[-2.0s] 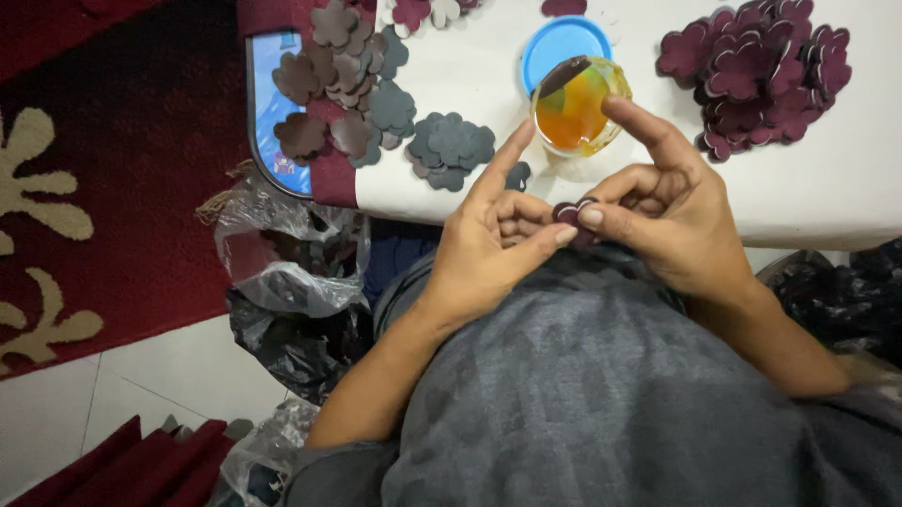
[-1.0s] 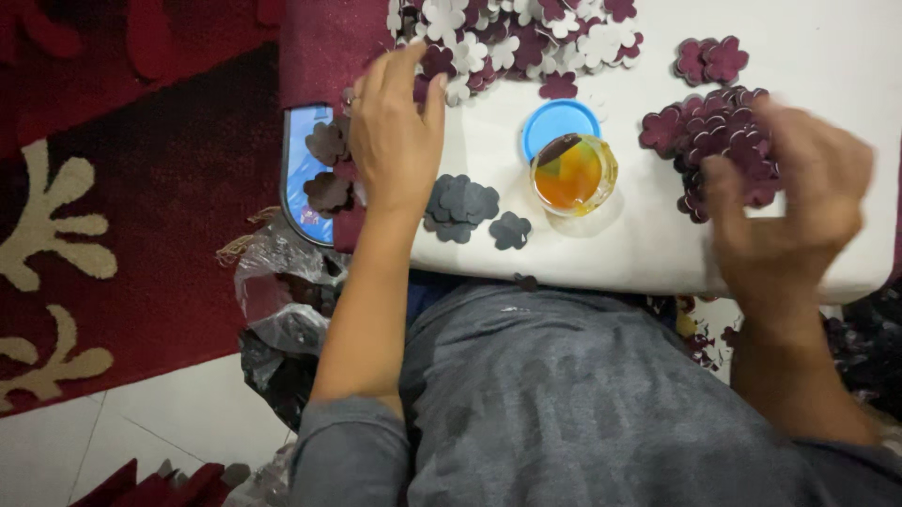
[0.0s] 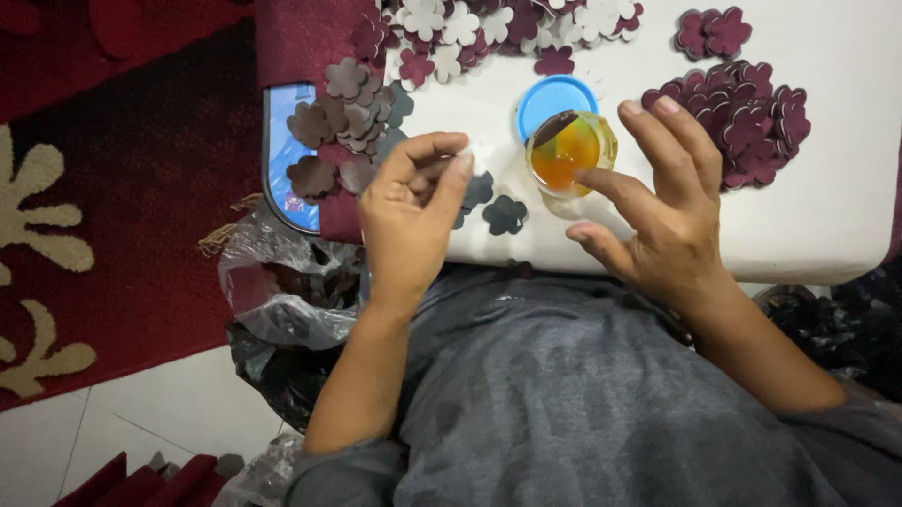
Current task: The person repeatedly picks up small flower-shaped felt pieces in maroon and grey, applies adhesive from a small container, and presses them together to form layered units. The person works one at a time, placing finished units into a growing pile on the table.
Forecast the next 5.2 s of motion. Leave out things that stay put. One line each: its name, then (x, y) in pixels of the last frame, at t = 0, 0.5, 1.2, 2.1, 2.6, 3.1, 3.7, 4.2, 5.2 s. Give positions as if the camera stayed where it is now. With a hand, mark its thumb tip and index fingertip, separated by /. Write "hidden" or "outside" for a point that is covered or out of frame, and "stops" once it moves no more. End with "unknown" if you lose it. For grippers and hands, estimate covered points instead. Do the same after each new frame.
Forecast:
small maroon flower piece with white back: (469, 159) (510, 187) (556, 220) (559, 224) (577, 246) (588, 213) (583, 216) (597, 242) (567, 267)
dark brown flower piece: hidden hidden hidden hidden hidden hidden (479, 166) (563, 222) (562, 262)
left hand: (463, 163)/(456, 144) (495, 194)/(478, 145) (534, 227)/(524, 161) (534, 224)/(520, 156) (556, 235)/(557, 175) (474, 187)/(462, 152) (457, 164)/(461, 155) (542, 214)/(565, 184) (536, 252)/(530, 178)
right hand: (561, 228)/(586, 176) (568, 266)/(597, 231) (586, 232)/(563, 219) (681, 250)/(654, 235) (606, 247)/(623, 190) (612, 217)/(628, 165) (605, 220)/(618, 162) (624, 231)/(632, 162) (591, 258)/(594, 172)

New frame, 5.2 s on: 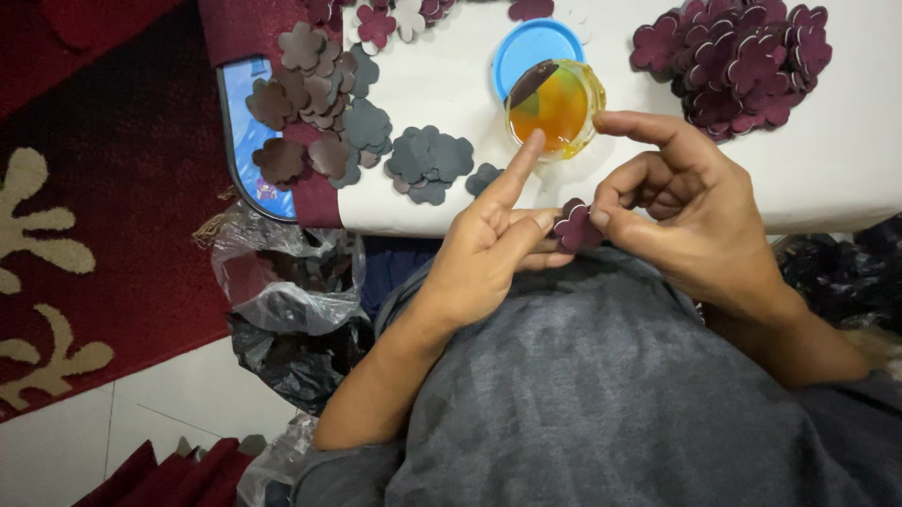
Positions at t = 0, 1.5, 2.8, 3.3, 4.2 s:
small maroon flower piece with white back: (576, 228) (580, 223) (595, 223) stops
dark brown flower piece: (571, 223) (577, 220) (593, 220) stops
left hand: (543, 215)/(532, 135) (562, 233)/(508, 124) (576, 223)/(508, 108) (565, 213)/(500, 110) (578, 241)/(510, 118)
right hand: (602, 216)/(602, 121) (623, 215)/(639, 109) (606, 237)/(601, 126) (611, 226)/(614, 115) (609, 214)/(614, 111)

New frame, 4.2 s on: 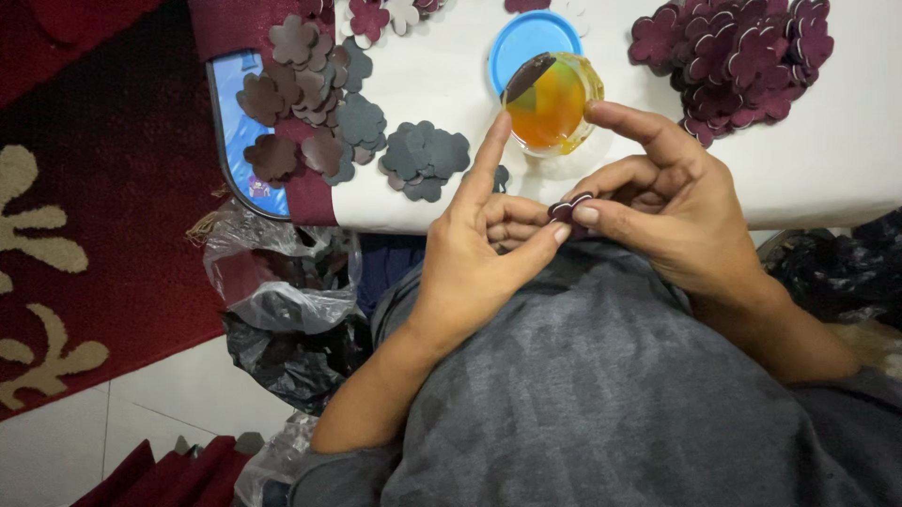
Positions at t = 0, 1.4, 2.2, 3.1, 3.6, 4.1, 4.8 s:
left hand: (560, 232)/(498, 118) (544, 207)/(458, 107) (538, 209)/(449, 107) (546, 221)/(463, 117) (548, 229)/(484, 124) (554, 239)/(508, 136) (535, 229)/(477, 132)
right hand: (588, 208)/(593, 112) (579, 209)/(595, 114) (575, 202)/(597, 107) (574, 201)/(594, 106) (577, 211)/(595, 116) (586, 206)/(609, 113) (573, 227)/(587, 129)

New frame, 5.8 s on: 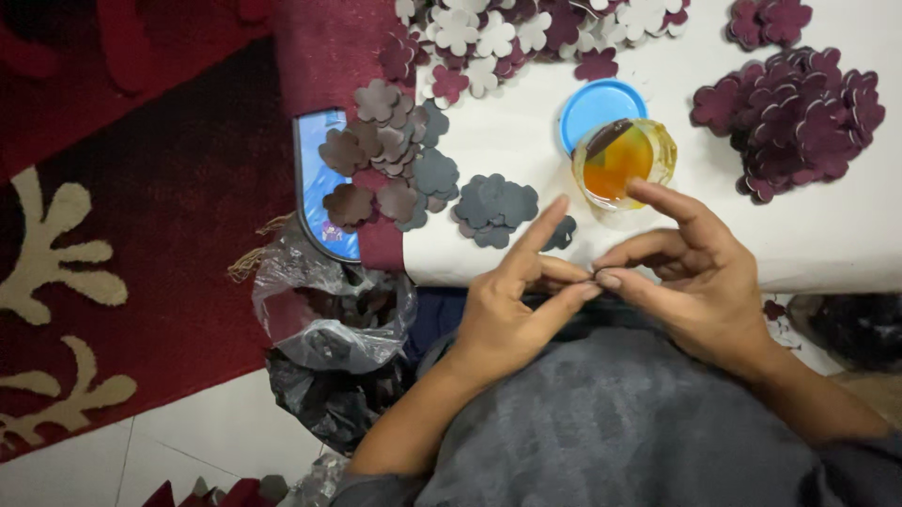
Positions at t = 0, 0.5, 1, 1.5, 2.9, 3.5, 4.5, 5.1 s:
small maroon flower piece with white back: (593, 279) (718, 199) hidden hidden hidden hidden hidden hidden
dark brown flower piece: (593, 279) (718, 202) hidden hidden hidden hidden hidden hidden
small maroon flower piece with white back: hidden hidden hidden hidden (551, 238) (553, 237) (560, 256) (563, 314)
left hand: (590, 293)/(557, 201) (493, 234)/(486, 213) (478, 175)/(471, 150) (477, 101)/(464, 74) (528, 236)/(510, 173) (542, 247)/(477, 160) (536, 252)/(477, 167) (545, 300)/(530, 260)
right hand: (615, 280)/(632, 188) (741, 197)/(793, 144) (689, 165)/(728, 123) (565, 251)/(599, 186) (620, 262)/(596, 240) (615, 267)/(585, 247) (639, 240)/(644, 217) (589, 312)/(600, 257)

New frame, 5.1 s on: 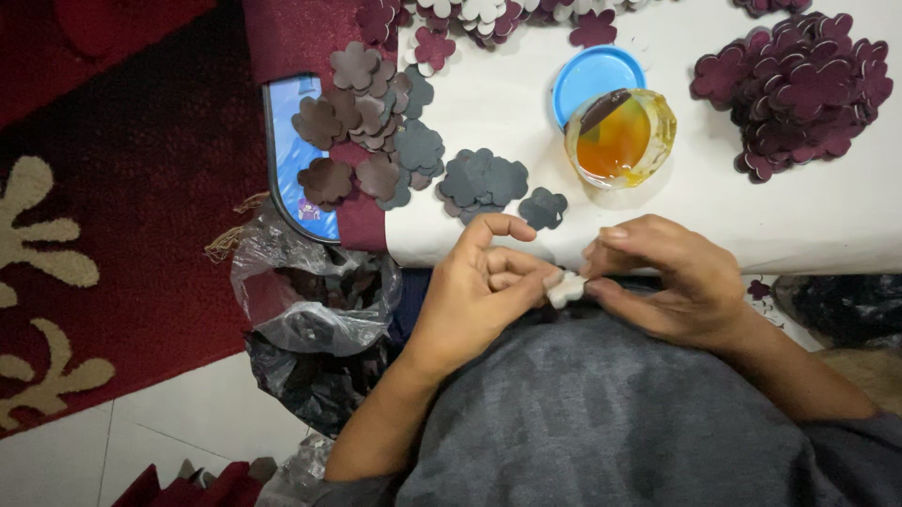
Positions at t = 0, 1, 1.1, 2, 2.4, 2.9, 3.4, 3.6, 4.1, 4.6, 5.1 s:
small maroon flower piece with white back: (567, 289) (609, 244) (609, 246) (588, 237) (573, 235) (567, 237) stops
dark grey flower piece: (543, 208) (546, 229) (547, 233) (560, 229) stops
left hand: (547, 275)/(532, 233) (520, 219)/(547, 207) (516, 222)/(550, 212) (523, 225)/(558, 199) (527, 228)/(563, 201) (525, 226)/(560, 198) (560, 245)/(559, 190) (553, 240)/(552, 188) (557, 239)/(559, 191) (557, 241)/(559, 217) (554, 242)/(554, 213)
right hand: (592, 287)/(608, 229) (635, 248)/(667, 166) (638, 247)/(659, 163) (619, 243)/(644, 164) (604, 242)/(626, 160) (594, 241)/(621, 158) (588, 236)/(618, 153) (603, 231)/(634, 145) (587, 239)/(610, 148) stops

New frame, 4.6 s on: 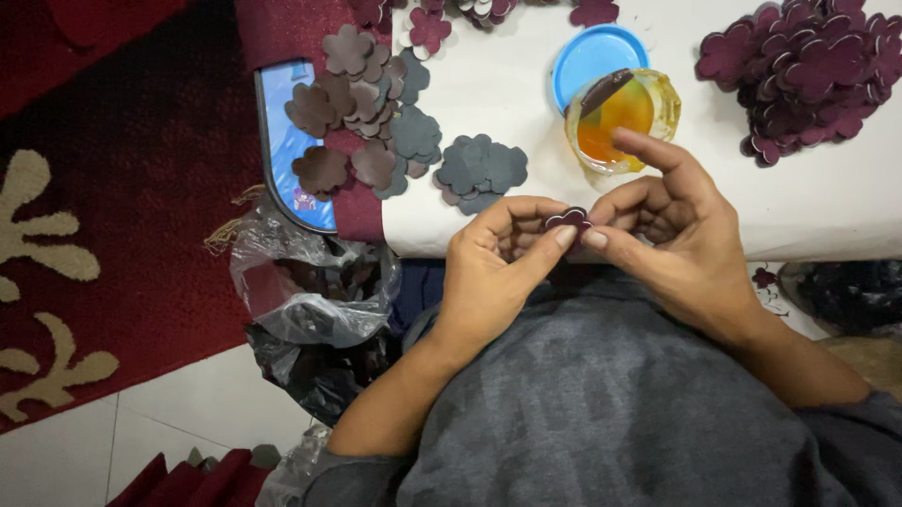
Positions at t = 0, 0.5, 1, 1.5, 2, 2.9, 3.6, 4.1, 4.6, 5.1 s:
small maroon flower piece with white back: (568, 225) (570, 225) (570, 224) (567, 231) (572, 225) (589, 211) (587, 230) (608, 229) (802, 126) (807, 94)
dark grey flower piece: (568, 223) (570, 222) (570, 221) (567, 228) (572, 222) (589, 208) (587, 230) (608, 231) (802, 126) (807, 94)
left hand: (565, 233)/(566, 208) (561, 233)/(561, 204) (563, 232)/(561, 198) (559, 232)/(552, 190) (562, 237)/(554, 185) (573, 222)/(538, 144) (573, 248)/(541, 163) (561, 240)/(541, 161) (400, 93)/(377, 49) (409, 85)/(379, 54)
right hand: (594, 236)/(622, 135) (592, 236)/(615, 137) (591, 235)/(614, 137) (614, 220)/(638, 132) (595, 234)/(610, 142) (602, 229)/(632, 135) (607, 236)/(632, 149) (635, 226)/(680, 134) (841, 134)/(850, 127) (788, 157)/(857, 113)

